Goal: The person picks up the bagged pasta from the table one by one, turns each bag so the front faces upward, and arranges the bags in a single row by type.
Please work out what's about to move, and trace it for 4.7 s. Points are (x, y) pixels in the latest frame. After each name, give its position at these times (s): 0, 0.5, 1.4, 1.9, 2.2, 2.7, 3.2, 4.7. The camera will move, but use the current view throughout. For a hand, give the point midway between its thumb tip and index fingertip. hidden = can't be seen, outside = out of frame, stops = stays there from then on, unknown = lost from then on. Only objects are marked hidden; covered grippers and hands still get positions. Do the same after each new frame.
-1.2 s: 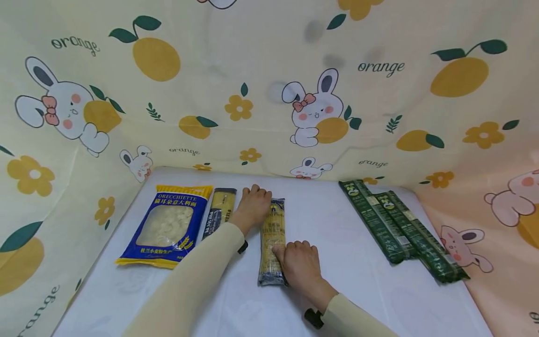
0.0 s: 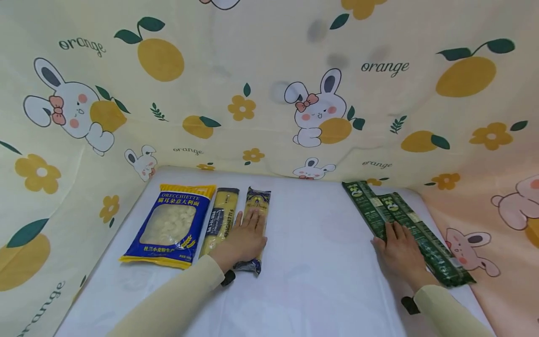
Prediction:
green spaghetti bag with red label: (379, 221) (373, 221) (309, 239) (298, 243) (298, 243) (299, 244) (299, 246) (302, 225)
right hand: (386, 229) (377, 232) (307, 260) (298, 265) (301, 267) (322, 281) (317, 283) (316, 270)

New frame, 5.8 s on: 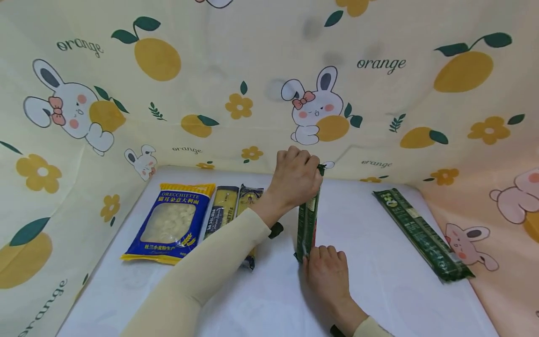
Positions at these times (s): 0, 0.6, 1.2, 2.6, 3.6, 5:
green spaghetti bag with red label: (308, 213) (307, 214) (296, 213) (288, 230) (283, 229) (279, 229)
left hand: (320, 167) (319, 169) (302, 167) (282, 180) (303, 217) (291, 227)
right hand: (317, 259) (304, 263) (312, 255) (305, 257) (294, 253) (414, 228)

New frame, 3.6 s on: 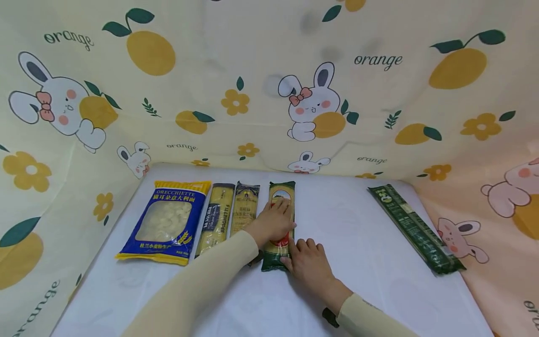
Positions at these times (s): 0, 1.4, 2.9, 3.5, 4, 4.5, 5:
green spaghetti bag with red label: (414, 228) (412, 225) (334, 221) (318, 244) (319, 246) stops
left hand: (300, 214) (288, 224) unknown
right hand: (291, 250) (408, 223) (333, 231) (320, 259) (319, 264) (341, 281) (340, 287)

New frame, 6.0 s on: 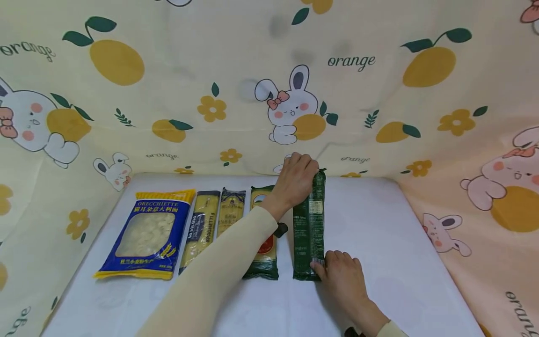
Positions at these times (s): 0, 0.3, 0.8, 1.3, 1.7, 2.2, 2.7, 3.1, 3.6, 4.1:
green spaghetti bag with red label: (309, 225) (309, 220) (320, 210) (318, 211) (313, 211) (303, 214) (298, 218) (297, 231) (301, 240) (298, 236)
left hand: (318, 169) (320, 166) (323, 163) (327, 174) (314, 170) (296, 170) (292, 169) (289, 176) (293, 187) (298, 187)
right hand: (324, 268) (323, 261) (327, 252) (319, 256) (313, 256) (322, 246) (318, 246) (322, 257) (322, 263) (315, 253)

